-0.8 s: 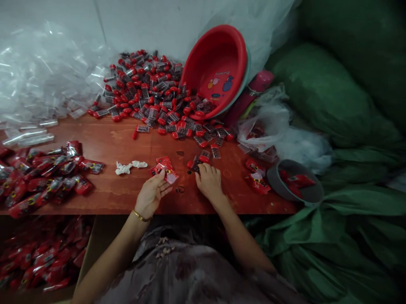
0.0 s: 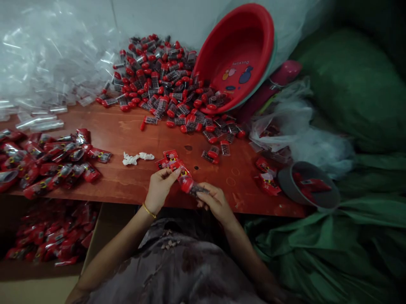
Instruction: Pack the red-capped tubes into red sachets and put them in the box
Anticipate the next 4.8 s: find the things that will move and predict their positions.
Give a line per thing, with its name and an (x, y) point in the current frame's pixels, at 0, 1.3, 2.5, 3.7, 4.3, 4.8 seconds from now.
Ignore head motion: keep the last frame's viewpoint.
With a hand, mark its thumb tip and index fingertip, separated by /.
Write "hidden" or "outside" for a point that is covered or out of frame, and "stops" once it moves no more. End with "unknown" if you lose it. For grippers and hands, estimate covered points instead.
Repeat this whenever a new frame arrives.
red-capped tube: (193, 187) (179, 173) hidden hidden hidden hidden
red printed sachet: (180, 172) (172, 167) hidden hidden hidden hidden
red-capped tube: (210, 157) (210, 157) (210, 157) (210, 157) (205, 169) (210, 172)
red printed sachet: hidden hidden (172, 164) (180, 162) (180, 165) (179, 167)
left hand: (181, 169)/(178, 175) (185, 171)/(189, 170) (170, 158)/(168, 150) (188, 163)/(184, 169) (182, 160)/(176, 166) (180, 161)/(176, 167)
right hand: (196, 193)/(194, 196) (179, 180)/(175, 181) (214, 154)/(212, 149) (192, 162)/(189, 172) (214, 171)/(205, 164) (202, 172)/(216, 166)

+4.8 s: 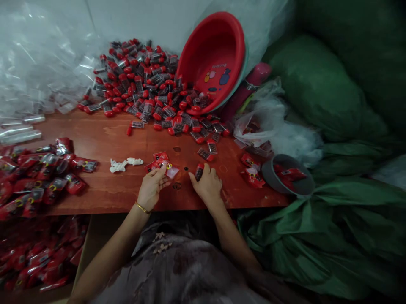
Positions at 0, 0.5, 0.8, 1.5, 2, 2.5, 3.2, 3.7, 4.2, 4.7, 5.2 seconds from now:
red-capped tube: (199, 172) (190, 187) (187, 188) (184, 176) (179, 173) (177, 175) (177, 172) (178, 173) (169, 173) (162, 177) hidden
red printed sachet: (168, 170) (173, 174) (173, 176) (171, 166) (171, 163) (171, 161) (173, 157) (169, 161) (161, 166) (156, 176) hidden
red-capped tube: (206, 155) (206, 155) (206, 155) (206, 155) (206, 155) (206, 155) (206, 155) (206, 155) (206, 155) (206, 155) (189, 160)
left hand: (168, 165)/(165, 170) (175, 170)/(173, 174) (175, 173)/(174, 175) (179, 173)/(181, 175) (176, 170)/(177, 173) (175, 172)/(180, 175) (175, 169)/(177, 177) (175, 170)/(176, 178) (172, 171)/(175, 171) (153, 178)/(161, 187) (124, 156)/(124, 152)
right hand: (192, 173)/(205, 166) (191, 193)/(186, 192) (187, 189)/(184, 190) (179, 179)/(179, 180) (180, 180)/(176, 180) (177, 182)/(173, 184) (180, 179)/(175, 182) (179, 179)/(174, 181) (172, 182)/(173, 185) (155, 181)/(166, 168) (186, 165)/(190, 156)

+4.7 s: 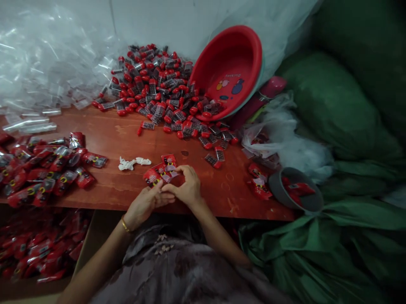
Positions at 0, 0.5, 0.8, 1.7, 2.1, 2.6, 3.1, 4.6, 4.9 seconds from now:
red-capped tube: (213, 161) (197, 164) (197, 165) (205, 164) (200, 162) (207, 179) (208, 185) (187, 180) (177, 177)
red printed sachet: hidden (170, 166) (170, 166) (176, 169) (176, 169) (177, 172) (177, 175) (178, 173) (171, 173)
left hand: (163, 179)/(169, 189) (136, 154)/(135, 150) (173, 166)/(173, 161) (182, 169)/(179, 171) (180, 167)/(175, 168) (179, 169)/(177, 173) (180, 171)/(178, 175) (191, 178)/(189, 181) (185, 184)/(184, 182)
right hand: (164, 182)/(175, 171) (194, 169)/(198, 161) (195, 168)/(198, 161) (186, 172)/(182, 179) (192, 163)/(197, 160) (200, 182)/(212, 174) (209, 188)/(205, 186) (185, 185)/(187, 194) (171, 186)/(183, 181)

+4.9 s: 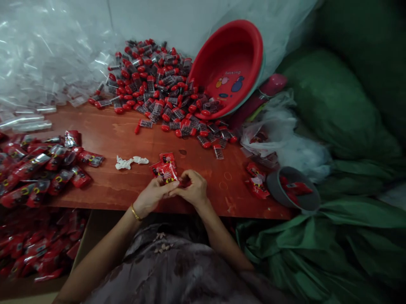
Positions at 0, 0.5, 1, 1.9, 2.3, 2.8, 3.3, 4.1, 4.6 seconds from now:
red-capped tube: (218, 150) (201, 160) (197, 167) (197, 168) (197, 168) (197, 168) (197, 168) (198, 174) (193, 192)
red printed sachet: hidden (170, 166) (170, 166) (170, 166) (170, 166) (180, 161) (176, 166) (175, 171) (178, 175)
left hand: (182, 184)/(181, 182) (118, 147)/(120, 146) (129, 160)/(132, 161) (170, 165)/(170, 160) (171, 164)/(171, 159) (178, 162)/(179, 157) (183, 170)/(179, 172) (177, 165)/(173, 170) (182, 170)/(178, 172)
right hand: (169, 186)/(181, 180) (201, 169)/(198, 162) (192, 178)/(194, 169) (192, 178)/(193, 171) (192, 179)/(193, 171) (184, 168)/(182, 166) (185, 170)/(184, 181) (203, 178)/(197, 174) (199, 190)/(191, 191)

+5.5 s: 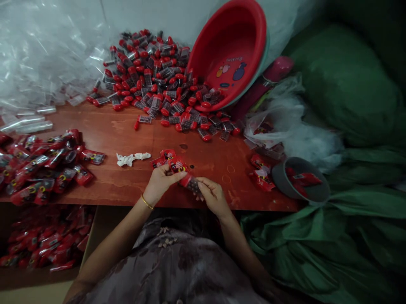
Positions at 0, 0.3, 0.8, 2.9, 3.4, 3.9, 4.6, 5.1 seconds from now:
red-capped tube: (192, 183) (190, 177) (182, 173) hidden hidden hidden hidden hidden
right hand: (198, 183)/(190, 183) (197, 179)/(190, 178) (187, 175)/(185, 177) (208, 118)/(214, 117) (211, 118)/(214, 117) (209, 125)/(216, 122) (167, 129)/(173, 117) (164, 126)/(163, 117)

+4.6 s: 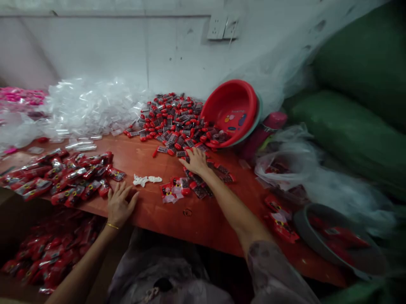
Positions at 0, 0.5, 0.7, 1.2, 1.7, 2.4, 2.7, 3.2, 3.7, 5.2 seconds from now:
left hand: (136, 194)/(133, 187) (137, 193)/(133, 188) (138, 193)/(133, 188) (151, 202)/(148, 194) (169, 205)/(167, 199) (170, 201)/(171, 201) (169, 202)/(169, 203) (141, 180)/(135, 183) (145, 181)/(146, 183) (170, 192)/(172, 190)
right hand: (180, 159)/(186, 149) (178, 156)/(178, 149) (179, 161)/(179, 153) (178, 192)/(179, 181) (182, 190)/(174, 184) (174, 189)/(171, 182) (171, 192)/(168, 186) (173, 197)/(171, 195) (152, 177)/(154, 179) (188, 196)/(185, 195)

